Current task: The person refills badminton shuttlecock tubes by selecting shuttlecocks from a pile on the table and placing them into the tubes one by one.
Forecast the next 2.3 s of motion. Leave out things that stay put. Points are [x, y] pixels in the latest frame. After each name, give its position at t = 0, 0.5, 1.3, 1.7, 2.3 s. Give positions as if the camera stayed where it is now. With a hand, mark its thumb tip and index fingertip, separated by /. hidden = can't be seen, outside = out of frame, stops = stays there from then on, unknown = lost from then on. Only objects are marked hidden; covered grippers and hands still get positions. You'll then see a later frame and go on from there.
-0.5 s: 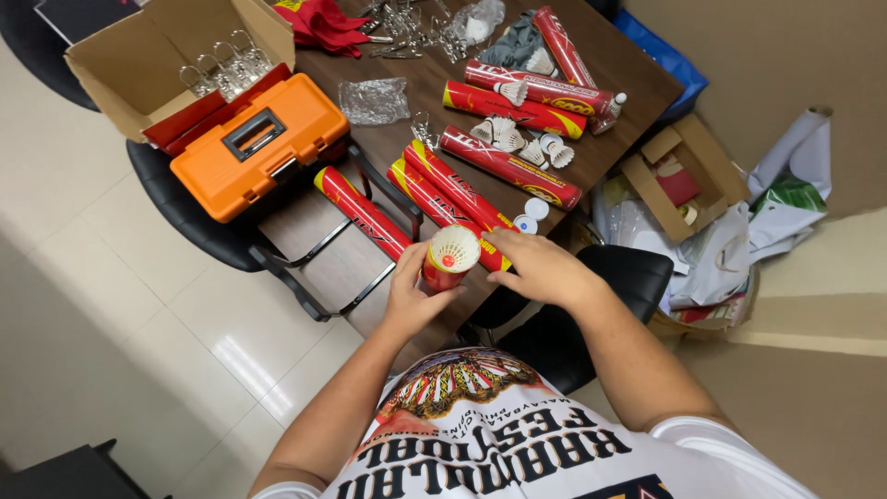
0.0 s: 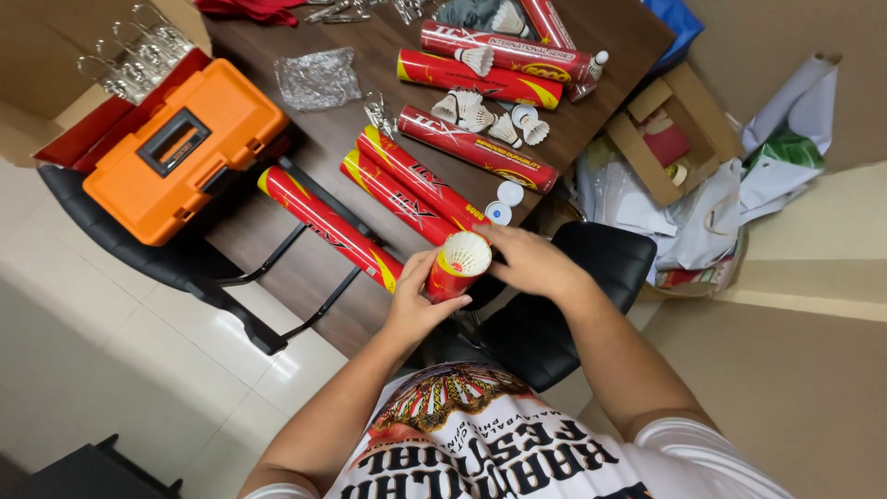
open red shuttlecock tube: [455, 270] [489, 226] [490, 226] [461, 234] [380, 283]
white feather shuttlecock: [534, 130] [534, 130] [541, 127] [514, 164] [364, 281]
left hand: [467, 301]/[447, 250] [498, 255]/[480, 205] [499, 256]/[482, 206] [478, 266]/[454, 216] [407, 308]/[368, 263]
right hand: [490, 266]/[477, 229] [511, 168]/[521, 141] [535, 143]/[541, 126] [537, 180]/[538, 168] [410, 303]/[386, 295]

